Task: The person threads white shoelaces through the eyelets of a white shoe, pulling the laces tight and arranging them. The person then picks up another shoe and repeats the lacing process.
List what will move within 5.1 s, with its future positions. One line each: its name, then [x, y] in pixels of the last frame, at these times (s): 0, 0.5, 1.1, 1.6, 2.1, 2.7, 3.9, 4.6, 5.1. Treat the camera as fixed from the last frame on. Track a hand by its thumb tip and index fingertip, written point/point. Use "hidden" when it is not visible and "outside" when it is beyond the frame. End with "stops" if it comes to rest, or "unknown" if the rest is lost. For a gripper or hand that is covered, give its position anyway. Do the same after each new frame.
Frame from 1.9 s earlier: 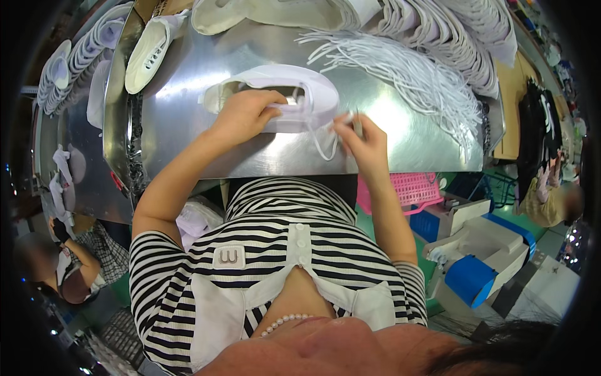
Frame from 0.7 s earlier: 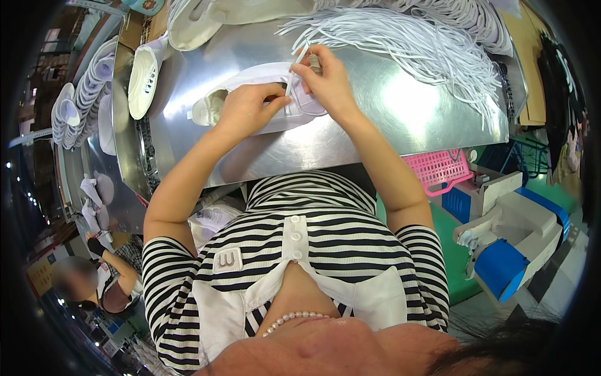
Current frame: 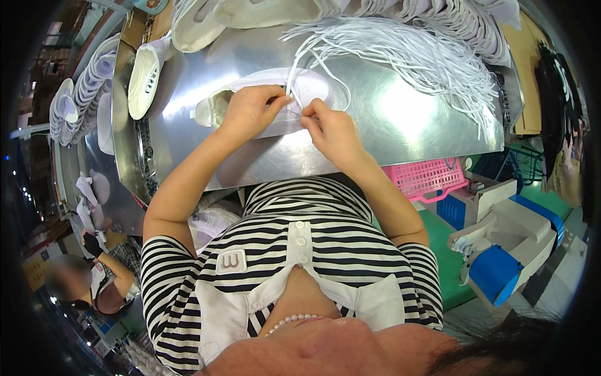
white and lilac shoe upper: [268, 98] [273, 103] [272, 100] [272, 104] [277, 105] [292, 102] [306, 95] [295, 114] [291, 107]
white shoelace: [295, 64] [302, 82] [309, 132] [307, 133] [305, 133] [222, 91] [324, 101] [314, 122] [314, 126]
small metal lacing hook tool: [299, 115] [311, 96] [329, 71] [341, 93] [349, 98] [367, 93] [377, 99] [335, 94] [322, 107]
left hand: [289, 100]/[283, 101] [289, 118]/[291, 107] [275, 141]/[283, 133] [286, 121]/[284, 120] [288, 109]/[291, 110] [139, 105]/[138, 104] [246, 133]/[253, 137] [293, 81]/[292, 111] [308, 104]/[308, 118]
right hand: [303, 120]/[308, 116] [302, 119]/[309, 110] [319, 77]/[325, 75] [317, 107]/[330, 73] [325, 106]/[336, 85] [350, 103]/[355, 87] [361, 103]/[371, 84] [314, 97]/[325, 84] [309, 120]/[322, 96]

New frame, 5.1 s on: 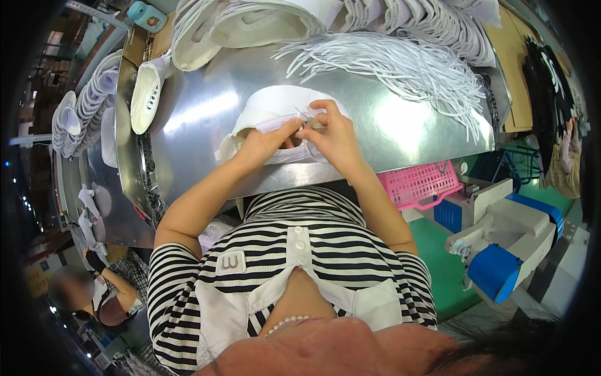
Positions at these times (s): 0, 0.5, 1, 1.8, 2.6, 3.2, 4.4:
white and lilac shoe upper: [284, 122] [286, 123] [287, 119] [284, 130] [285, 128] [288, 123] [287, 151]
white shoelace: [306, 139] [304, 142] [319, 141] [303, 125] [318, 132] [313, 125] [311, 151]
small metal lacing hook tool: [312, 120] [310, 123] hidden hidden hidden [309, 147] [314, 120]
left hand: [298, 119]/[300, 132] [300, 127]/[299, 134] [303, 120]/[305, 120] [278, 153]/[277, 146] [298, 148]/[293, 145] [297, 146]/[293, 136] [289, 166]/[288, 133]
right hand: [300, 134]/[312, 110] [316, 129]/[319, 124] [320, 102]/[323, 96] [316, 93]/[321, 84] [327, 104]/[329, 91] [313, 153]/[318, 143] [300, 126]/[297, 113]

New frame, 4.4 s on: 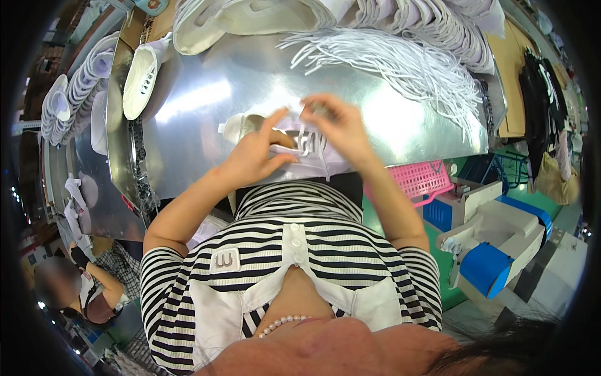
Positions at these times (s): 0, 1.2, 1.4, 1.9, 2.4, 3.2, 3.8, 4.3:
white and lilac shoe upper: [289, 141] [283, 137] [283, 136] [286, 123] [294, 126] [295, 118] [297, 91] [291, 111]
white shoelace: [314, 143] [307, 145] [306, 143] [309, 135] [311, 128] [312, 137] [316, 116] [315, 111]
small metal lacing hook tool: [320, 111] [320, 122] [321, 133] hidden hidden hidden hidden [338, 99]
left hand: [290, 157]/[291, 123] [300, 133]/[289, 117] [294, 135]/[284, 116] [294, 134]/[295, 112] [287, 124]/[287, 107] [301, 133]/[303, 116] [301, 124]/[303, 107] [303, 133]/[301, 118]
right hand: [306, 116]/[303, 103] [307, 126]/[306, 111] [312, 134]/[314, 120] [294, 129]/[298, 109] [323, 120]/[326, 112] [309, 210]/[305, 204] [304, 174]/[302, 167] [324, 98]/[326, 93]

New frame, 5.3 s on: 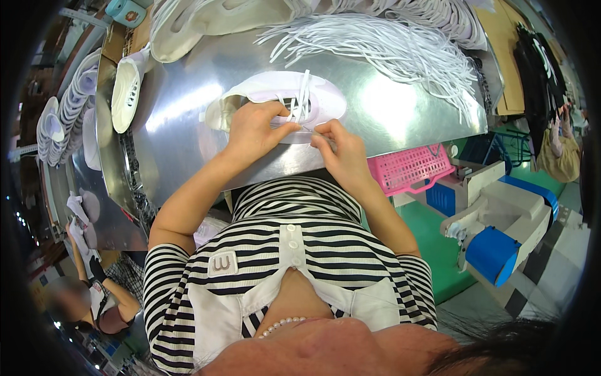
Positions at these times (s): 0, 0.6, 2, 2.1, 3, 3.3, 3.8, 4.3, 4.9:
white and lilac shoe upper: [278, 105] [277, 115] [268, 109] [268, 109] [261, 122] [264, 119] [267, 116] [270, 118] [264, 118]
white shoelace: [301, 103] [300, 118] [294, 134] [293, 125] [281, 117] stops
small metal lacing hook tool: [317, 133] hidden [298, 105] [305, 92] [289, 91] [291, 93] [291, 111] [301, 100] [312, 87]
left hand: [297, 127]/[283, 118] [292, 141]/[287, 132] [281, 132]/[279, 127] [282, 134]/[279, 128] [263, 103]/[257, 94] [278, 112]/[260, 98] [277, 114]/[259, 98] [265, 111]/[257, 92] [265, 125]/[263, 93]
right hand: [313, 138]/[318, 132] [306, 141]/[314, 131] [287, 117]/[286, 107] [292, 103]/[290, 93] [278, 99]/[279, 96] [279, 102]/[280, 99] [294, 114]/[297, 109] [291, 111]/[291, 106] [302, 92]/[302, 79]

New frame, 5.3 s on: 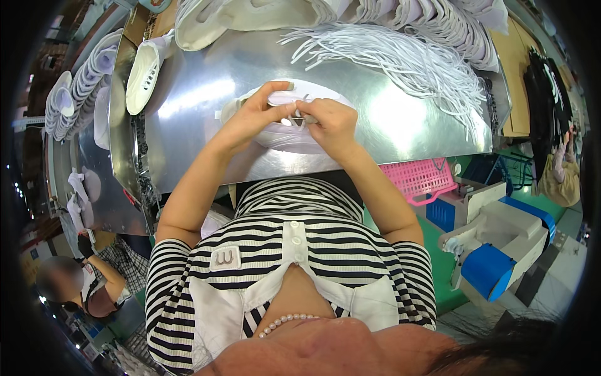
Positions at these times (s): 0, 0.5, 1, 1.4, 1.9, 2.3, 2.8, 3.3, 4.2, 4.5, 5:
white and lilac shoe upper: [285, 115] [293, 105] [288, 111] [284, 110] [287, 107] [290, 105] [291, 116] [281, 128] [142, 137] [134, 85] [141, 72]
white shoelace: [296, 117] [300, 105] [305, 110] [309, 106] [307, 101] [308, 103] [310, 115] [307, 129] [163, 93] [139, 90] [141, 76]
small metal lacing hook tool: [308, 115] [299, 167] [333, 138] [322, 128] [322, 126] [309, 128] [323, 112] [335, 98] [282, 78] [259, 86] [214, 103]
left hand: [290, 106]/[291, 89] [288, 85]/[288, 74] [283, 133]/[283, 98] [285, 125]/[282, 113] [297, 122]/[287, 113] [295, 123]/[289, 112] [293, 135]/[296, 121] [281, 157]/[262, 152] [167, 120]/[166, 102] [176, 55]/[160, 53] [187, 42]/[182, 44]
right hand: [306, 117]/[299, 107] [290, 164]/[284, 159] [318, 141]/[315, 133] [303, 127]/[307, 126] [306, 121]/[315, 117] [310, 132]/[315, 132] [340, 134]/[340, 129] [327, 99]/[331, 93] [276, 82]/[270, 71] [317, 51]/[308, 45] [217, 106]/[202, 101]

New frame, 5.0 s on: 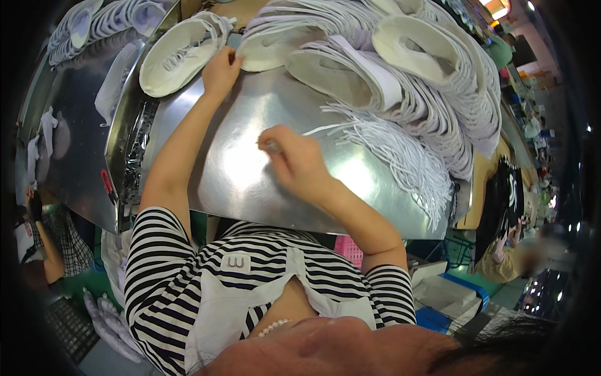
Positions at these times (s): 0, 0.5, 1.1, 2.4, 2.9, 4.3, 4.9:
white and lilac shoe upper: [272, 51] [267, 49] [275, 142] [289, 160] [282, 160] [291, 118] [296, 161]
white shoelace: [321, 129] [326, 173] [356, 254] [300, 203] [290, 200] [297, 164] [321, 199]
small metal lacing hook tool: [272, 147] [332, 214] hidden [324, 182] [322, 179] [307, 178] [349, 185]
left hand: [242, 55]/[234, 53] [243, 68]/[232, 61] [294, 175]/[299, 159] [308, 164]/[309, 161] [301, 171]/[301, 162] [296, 147]/[296, 133] [294, 177]/[301, 163]
right hand: [271, 148]/[265, 140] [315, 218]/[312, 214] [380, 282]/[375, 278] [310, 179]/[310, 177] [315, 178]/[318, 172] [288, 186]/[285, 187] [335, 182]/[335, 179]

